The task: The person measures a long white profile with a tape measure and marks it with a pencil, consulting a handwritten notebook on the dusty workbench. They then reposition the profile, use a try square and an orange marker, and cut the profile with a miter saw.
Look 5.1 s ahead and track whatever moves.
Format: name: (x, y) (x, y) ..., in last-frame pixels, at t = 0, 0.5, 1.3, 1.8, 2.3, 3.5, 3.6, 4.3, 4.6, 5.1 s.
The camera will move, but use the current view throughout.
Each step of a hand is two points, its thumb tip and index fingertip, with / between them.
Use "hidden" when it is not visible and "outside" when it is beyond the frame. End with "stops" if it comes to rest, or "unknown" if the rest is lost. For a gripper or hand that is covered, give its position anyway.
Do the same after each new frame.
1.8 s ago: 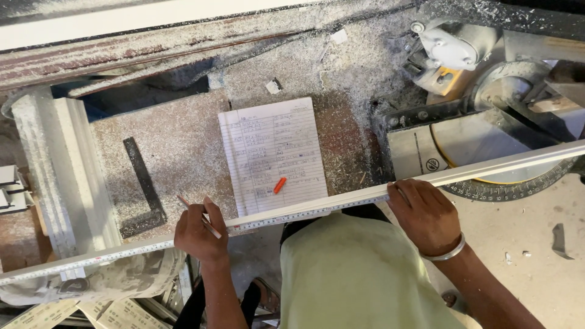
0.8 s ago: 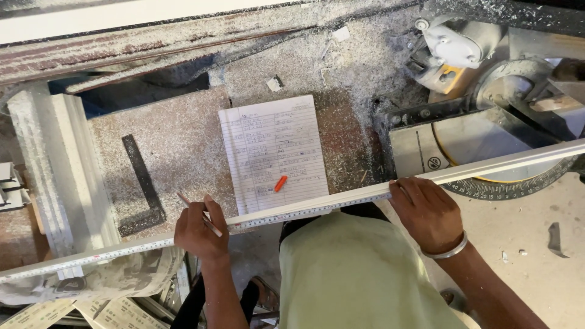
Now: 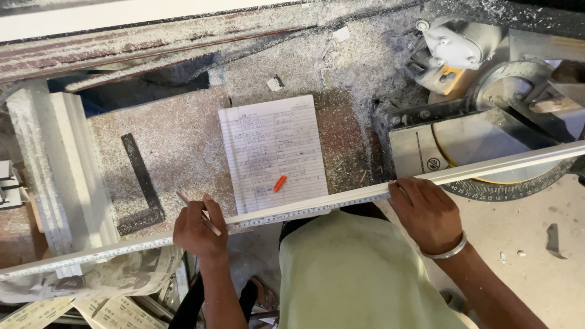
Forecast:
long white profile: (335, 197) (333, 198) (333, 199) (336, 197) (333, 197) (327, 194) (331, 191) (339, 181) (330, 186) (318, 183)
tape measure: (263, 220) (262, 220) (261, 221) (248, 221) (248, 221) (229, 219) (230, 212) (255, 205) (254, 206) (232, 206)
clear ballpoint pen: (198, 213) (199, 213) (187, 220) (279, 233) (278, 208) (275, 198) (282, 197) (282, 199) (281, 241) (286, 275)
left hand: (203, 194)/(208, 209) (203, 193)/(209, 210) (195, 200)/(201, 212) (307, 221)/(292, 213) (293, 211)/(290, 201) (281, 208)/(284, 195) (283, 206)/(285, 196) (299, 200)/(290, 188) (298, 214)/(284, 214) (283, 261)/(282, 263)
right hand: (393, 195)/(395, 183) (393, 198)/(394, 183) (392, 197)/(394, 183) (391, 195)/(393, 183) (386, 197)/(391, 183) (380, 195)/(381, 184) (380, 193)/(384, 179) (382, 186)/(387, 171) (379, 186)/(382, 173) (369, 183)/(373, 171)

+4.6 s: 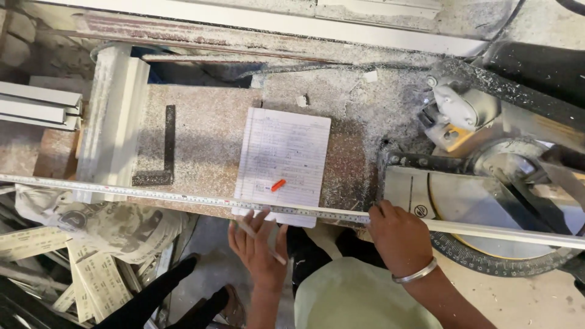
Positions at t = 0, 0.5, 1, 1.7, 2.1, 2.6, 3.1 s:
tape measure: (251, 207) (234, 202) (244, 202) (250, 203) stops
clear ballpoint pen: (261, 242) (266, 287) (267, 290) (267, 286) (272, 282) stops
left hand: (285, 224)/(272, 219) (266, 273)/(265, 275) (265, 276)/(266, 277) (268, 281)/(266, 282) (271, 277)/(272, 274) (273, 279)/(272, 280) (279, 278)/(274, 284)

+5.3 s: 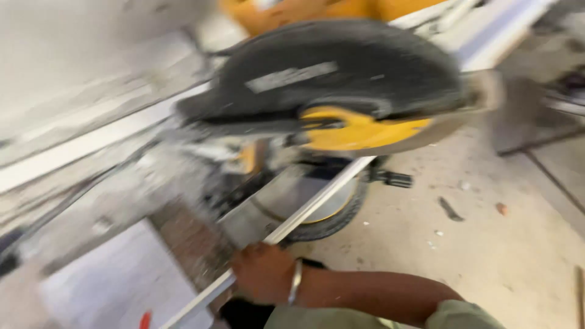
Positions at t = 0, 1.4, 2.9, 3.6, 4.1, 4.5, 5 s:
long white profile: (197, 303) (197, 316) (202, 307) stops
tape measure: (178, 318) outside outside outside stops
left hand: (150, 327)/(144, 316) outside outside outside stops
right hand: (245, 280)/(248, 270) (247, 297)/(246, 276) (243, 286)/(253, 277) (247, 286)/(250, 274) (246, 283)/(248, 273) stops

